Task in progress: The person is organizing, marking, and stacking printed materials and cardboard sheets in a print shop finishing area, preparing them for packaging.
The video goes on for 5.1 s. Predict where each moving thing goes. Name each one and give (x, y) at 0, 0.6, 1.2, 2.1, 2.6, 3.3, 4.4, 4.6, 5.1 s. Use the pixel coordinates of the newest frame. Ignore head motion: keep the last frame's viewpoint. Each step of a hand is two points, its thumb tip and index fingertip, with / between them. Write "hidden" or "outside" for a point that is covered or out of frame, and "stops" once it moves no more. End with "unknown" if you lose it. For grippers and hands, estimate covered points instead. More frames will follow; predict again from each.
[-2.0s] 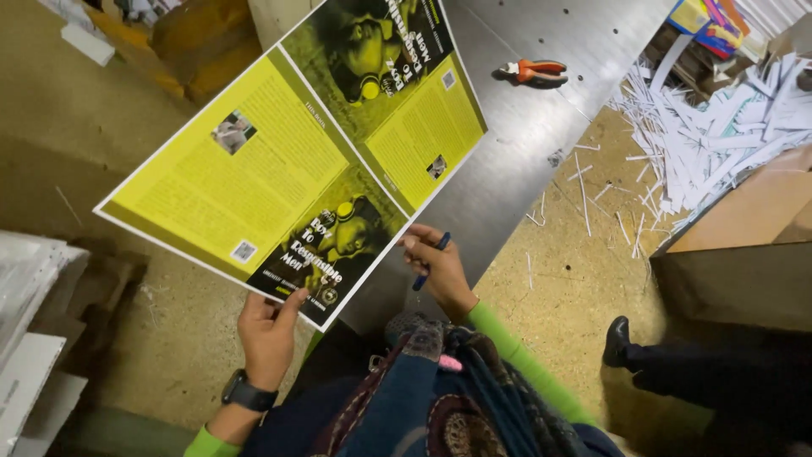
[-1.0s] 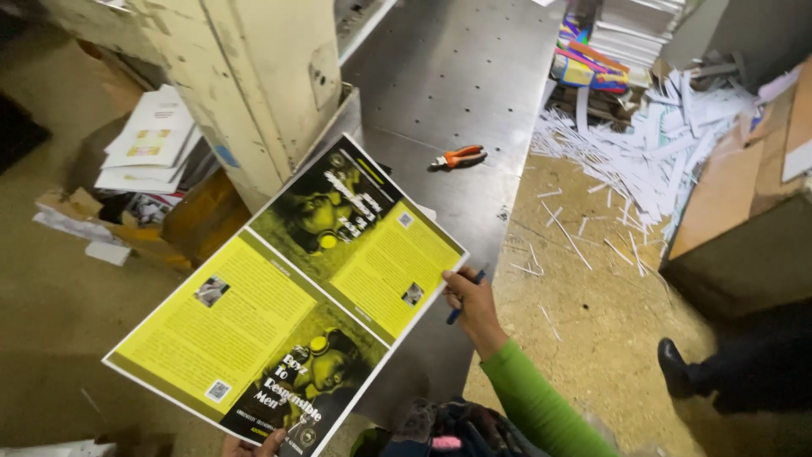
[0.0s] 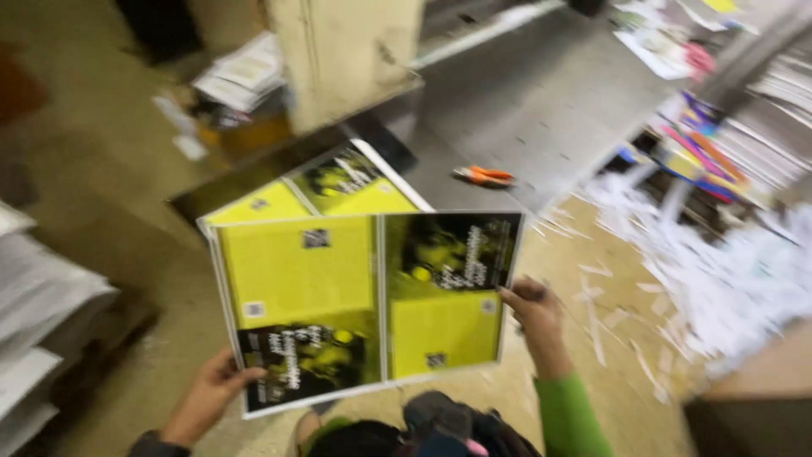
yellow and black printed cover sheet with white back: (370, 308) (395, 287) (399, 227) (390, 220) (386, 218) (387, 215) (387, 231) stops
blue utility knife: hidden (557, 231) (492, 202) (505, 181) (446, 153) (437, 148) (480, 179) (492, 193) (520, 212)
left hand: (261, 373)/(263, 352) (287, 268)/(291, 256) (384, 218)/(402, 209) (456, 193)/(442, 165) (444, 180)/(435, 156) (438, 173)/(430, 150) (451, 195)/(432, 157) (458, 197)/(432, 156) (459, 205)/(431, 155)
right hand: (501, 293)/(514, 294) (536, 217)/(516, 224) (472, 201)/(477, 202) (505, 182)/(497, 173) (446, 157)/(443, 150) (437, 153)/(432, 147) (481, 181)/(475, 179) (493, 196)/(488, 192) (517, 217)/(511, 211)

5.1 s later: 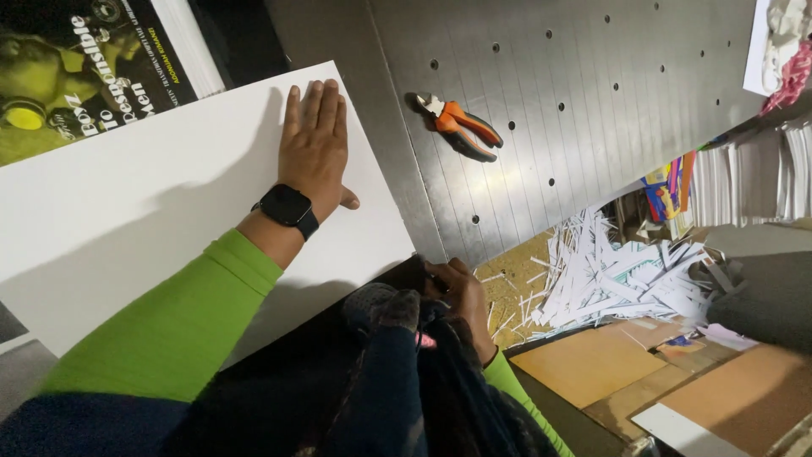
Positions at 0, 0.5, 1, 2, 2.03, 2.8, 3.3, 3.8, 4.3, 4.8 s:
yellow and black printed cover sheet with white back: (190, 222) (206, 249) (243, 270) (291, 179) (292, 177) (234, 133) (264, 204) (274, 201) (258, 189) (260, 190)
blue utility knife: (434, 277) (439, 247) (435, 136) (572, 310) (563, 308) (438, 247) (434, 255) (374, 94) (345, 32) (344, 30)
left hand: (356, 207)/(341, 96) (331, 114)/(314, 54) (382, 100)/(372, 110) outside outside outside (345, 141)/(341, 70) (323, 122)/(321, 33) (313, 99)/(316, 32) (310, 97)/(312, 41)
right hand: (427, 282)/(423, 266) (435, 245)/(435, 233) (397, 144)/(403, 141) (542, 309)/(577, 288) (537, 308)/(575, 281) (408, 249)/(413, 242) (404, 253)/(412, 243) (369, 106)/(373, 90) (340, 45)/(342, 29) (341, 42)/(340, 27)

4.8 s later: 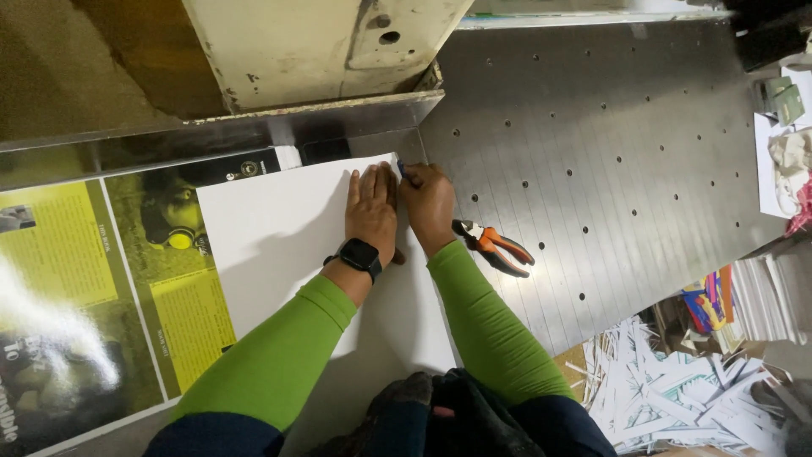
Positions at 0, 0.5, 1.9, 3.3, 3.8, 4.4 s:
yellow and black printed cover sheet with white back: (332, 298) (332, 301) (323, 292) (324, 286) (325, 314) (361, 298)
blue utility knife: (407, 174) (414, 193) (452, 321) (482, 409) (489, 365) (489, 248)
left hand: (381, 227)/(386, 187) (381, 228)/(388, 183) (402, 261)/(393, 170) (406, 260)/(394, 167) (394, 185)/(386, 157) (415, 146)/(417, 143)
right hand: (405, 182)/(404, 171) (414, 203)/(412, 193) (453, 331)/(446, 317) (481, 418)/(476, 399) (483, 367)/(485, 351) (456, 247)/(463, 250)

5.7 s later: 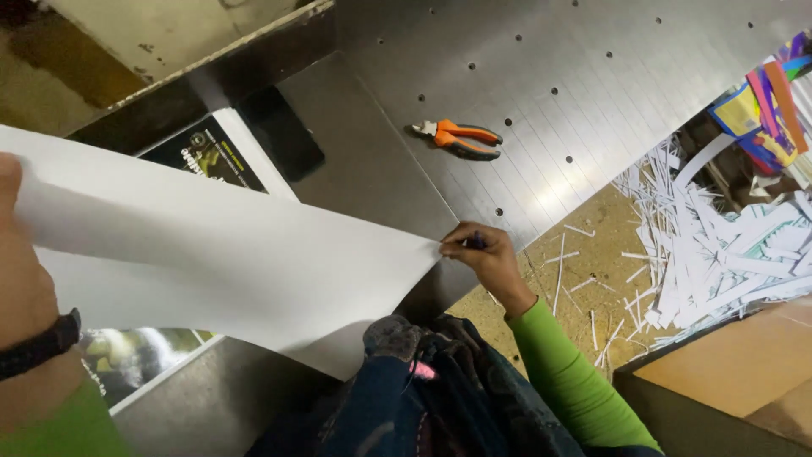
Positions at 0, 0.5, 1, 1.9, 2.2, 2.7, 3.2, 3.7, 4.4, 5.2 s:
yellow and black printed cover sheet with white back: (228, 254) (247, 266) (286, 274) (214, 170) (143, 142) (257, 343) (275, 353) (225, 381) (381, 400) (350, 411)
blue utility knife: (473, 241) (443, 238) (454, 230) (421, 245) (434, 224) (419, 209) (405, 194) stops
left hand: (23, 159)/(4, 175) (75, 283)/(77, 281) (213, 230)/(191, 192) (109, 176)/(97, 203) (35, 181)/(32, 201) (51, 434)/(85, 439) (204, 437)/(246, 423) outside/(239, 455) (125, 425)/(80, 374) (95, 424)/(111, 401)
right hand: (445, 247)/(445, 243) (410, 253)/(414, 245) (427, 234)/(428, 230) (396, 254)/(384, 243) (435, 240)/(429, 207) (355, 290)/(328, 261) (449, 285)/(410, 296) outside/(277, 390) outside/(418, 454) outside

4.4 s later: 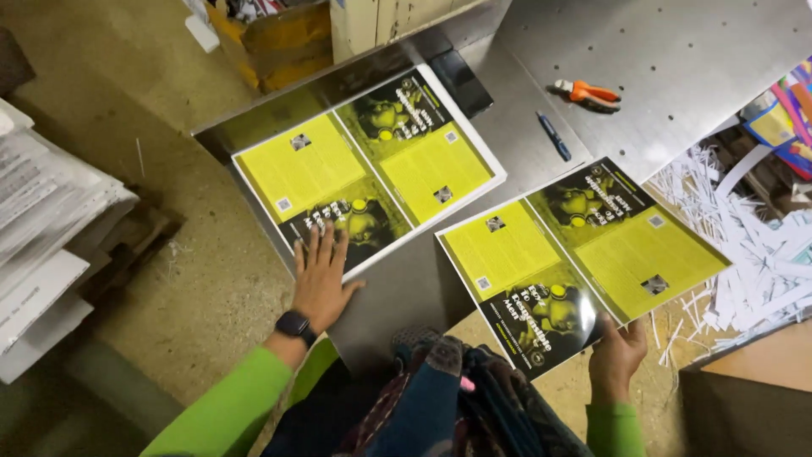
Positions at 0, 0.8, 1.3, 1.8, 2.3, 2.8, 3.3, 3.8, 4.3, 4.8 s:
yellow and black printed cover sheet with white back: (577, 260) (550, 276) (551, 276) (553, 278) (552, 279) (545, 276) (545, 277) (520, 261) (396, 232) (256, 216)
stack of yellow and black printed sheets: (365, 171) (365, 171) (365, 171) (365, 171) (365, 171) (387, 160) (381, 167) (396, 152) (416, 99) (373, 164)
left hand: (364, 282)/(345, 231) (369, 259)/(377, 246) (356, 269)/(379, 248) (362, 269)/(388, 253) (352, 272)/(375, 250) (353, 262)/(374, 240) (358, 272)/(377, 251) (343, 222)/(375, 207) (312, 154)/(352, 139) (363, 254)/(380, 245)
right hand: (604, 314)/(614, 299) (582, 326)/(600, 313) (583, 330)/(599, 317) (580, 333)/(593, 324) (580, 332)/(595, 322) (574, 332)/(587, 321) (574, 333)/(589, 321) (547, 314)/(564, 302) (429, 266)/(447, 252) (396, 254)/(402, 245)

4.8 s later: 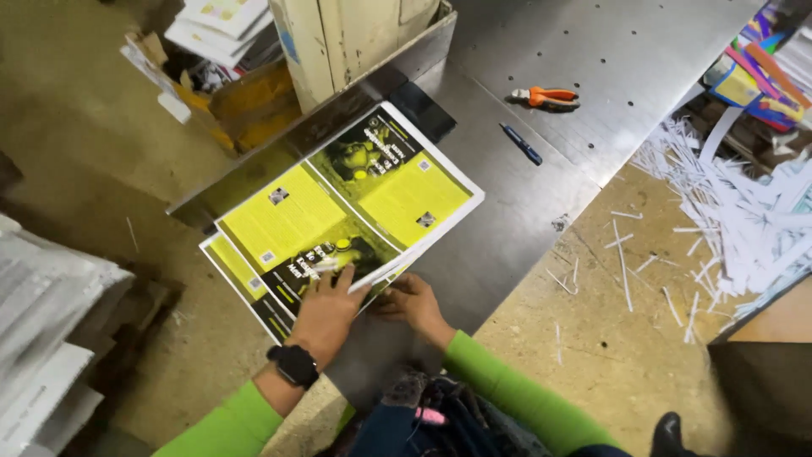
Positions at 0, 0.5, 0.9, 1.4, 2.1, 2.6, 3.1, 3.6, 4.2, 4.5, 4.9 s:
yellow and black printed cover sheet with white back: (241, 282) (256, 291) (256, 291) (256, 291) (256, 291) (256, 291) (256, 291) (256, 291) (256, 291) hidden hidden
blue utility knife: (520, 143) (520, 143) (520, 143) (511, 128) (484, 184) (537, 168) (619, 144) (635, 148) (610, 160) (585, 139) (488, 106)
stack of yellow and black printed sheets: (343, 209) (340, 211) (328, 184) stops
yellow and black printed cover sheet with white back: hidden (341, 211) (358, 211) (393, 239) (396, 246) (446, 208) (536, 119) (443, 124) (449, 201) (446, 189) (432, 203)
left hand: (351, 297)/(366, 285) (345, 316)/(364, 291) (337, 312)/(348, 286) (407, 343)/(401, 327) (345, 344)/(306, 345) (386, 328)/(365, 324) (459, 237)/(446, 235) (515, 152)/(528, 153) (541, 162)/(550, 167) (540, 137)/(536, 138) (472, 131)/(464, 104)
right hand: (385, 290)/(391, 278) (470, 316)/(465, 308) (523, 271)/(517, 265) (523, 145)/(520, 137) (482, 200)/(490, 189) (532, 181)/(537, 175) (608, 152)/(606, 145) (627, 151)/(623, 147) (613, 154)/(601, 149) (587, 134)/(577, 129) (493, 108)/(489, 97)

